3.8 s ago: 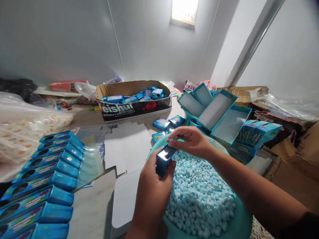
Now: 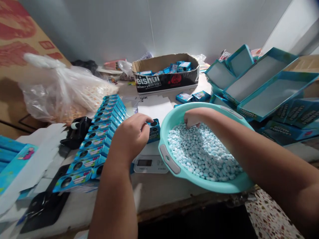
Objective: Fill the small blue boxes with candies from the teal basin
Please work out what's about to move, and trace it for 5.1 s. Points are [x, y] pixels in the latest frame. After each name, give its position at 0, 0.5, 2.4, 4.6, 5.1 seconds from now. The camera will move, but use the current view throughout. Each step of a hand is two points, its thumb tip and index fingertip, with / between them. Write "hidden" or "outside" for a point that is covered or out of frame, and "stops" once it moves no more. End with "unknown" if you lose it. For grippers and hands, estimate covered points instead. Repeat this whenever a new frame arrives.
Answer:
left hand: [145, 124]/[153, 122] [150, 122]/[153, 120] [153, 131]/[144, 128] [161, 131]/[156, 127] [161, 131]/[156, 128]
right hand: [187, 131]/[187, 127] [188, 131]/[188, 127] [189, 123]/[194, 122] unknown

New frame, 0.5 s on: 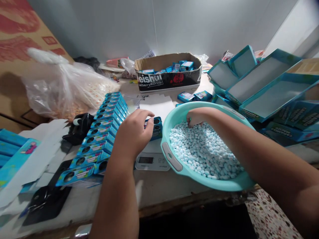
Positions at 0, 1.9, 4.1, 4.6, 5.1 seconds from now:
left hand: [152, 119]/[155, 118] [155, 129]/[146, 126] [164, 129]/[158, 124] stops
right hand: [189, 130]/[189, 126] [190, 123]/[195, 121] unknown

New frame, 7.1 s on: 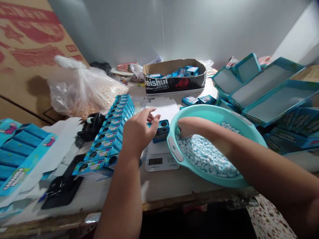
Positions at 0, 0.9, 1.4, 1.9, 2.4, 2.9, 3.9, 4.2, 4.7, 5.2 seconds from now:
left hand: [159, 117]/[156, 110] [160, 119]/[158, 112] [159, 119]/[158, 113] [154, 116]/[154, 113] [155, 116]/[155, 116] [157, 117]/[156, 118] [155, 118]/[155, 117] [156, 118]/[155, 118] [157, 119]/[158, 118] [157, 121]/[157, 120]
right hand: [185, 138]/[182, 136] [163, 120]/[162, 119] [166, 119]/[162, 119] [186, 131]/[189, 131] [186, 139]/[189, 136] [189, 140]/[191, 138] [189, 140]/[192, 139] [187, 129]/[188, 128] [172, 120]/[172, 122] [166, 116]/[166, 117]

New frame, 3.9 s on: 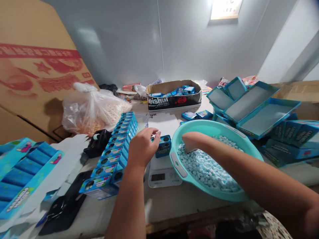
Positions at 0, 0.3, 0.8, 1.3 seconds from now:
right hand: [190, 153]/[194, 153] [188, 142]/[189, 142] [173, 135]/[174, 136] [169, 132]/[169, 132]

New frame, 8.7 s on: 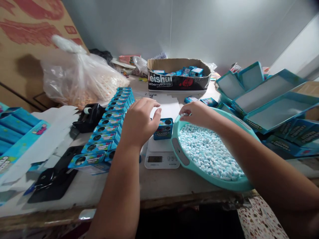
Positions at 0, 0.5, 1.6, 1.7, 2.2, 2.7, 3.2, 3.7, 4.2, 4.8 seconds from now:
small blue candy box: [163, 129] [163, 130] [164, 129] [164, 129] [163, 129] [165, 129] [166, 128] [166, 128] [166, 128] [152, 130]
left hand: [160, 110]/[161, 107] [160, 117]/[163, 115] [164, 119]/[162, 118] [164, 119]/[162, 117] [161, 120]/[160, 126] [164, 122]/[170, 122] [169, 117]/[169, 117] [150, 103]/[151, 101] [161, 110]/[160, 100] [157, 126]/[155, 118]
right hand: [181, 119]/[181, 118] [162, 118]/[165, 116] [172, 119]/[163, 117] [172, 119]/[162, 116] [172, 120]/[162, 117] [180, 110]/[169, 108] [187, 109]/[177, 110] [184, 143]/[180, 136] [184, 145]/[184, 139] [184, 145]/[184, 138]

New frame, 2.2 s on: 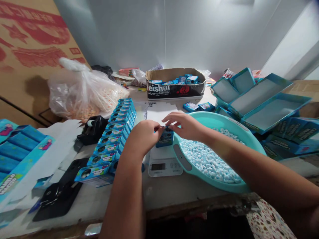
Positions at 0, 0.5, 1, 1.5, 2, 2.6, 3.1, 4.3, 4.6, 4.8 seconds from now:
small blue candy box: [165, 137] [167, 137] [167, 136] [167, 136] [167, 136] [154, 139] [112, 148] [125, 188] [127, 185] [127, 185]
left hand: [162, 128]/[162, 134] [165, 130]/[171, 130] [169, 125]/[170, 125] [151, 113]/[152, 112] [162, 119]/[161, 110] [159, 134]/[156, 126] [113, 130]/[104, 128] [115, 171]/[111, 187] [112, 181]/[96, 175] [113, 182]/[115, 168]
right hand: [173, 127]/[163, 125] [179, 117]/[169, 117] [186, 116]/[177, 117] [186, 149]/[182, 142] [186, 151]/[186, 145] [187, 151]/[186, 144] [189, 155]/[184, 144] [188, 156]/[185, 143] [189, 157]/[186, 148] [191, 156]/[187, 148]

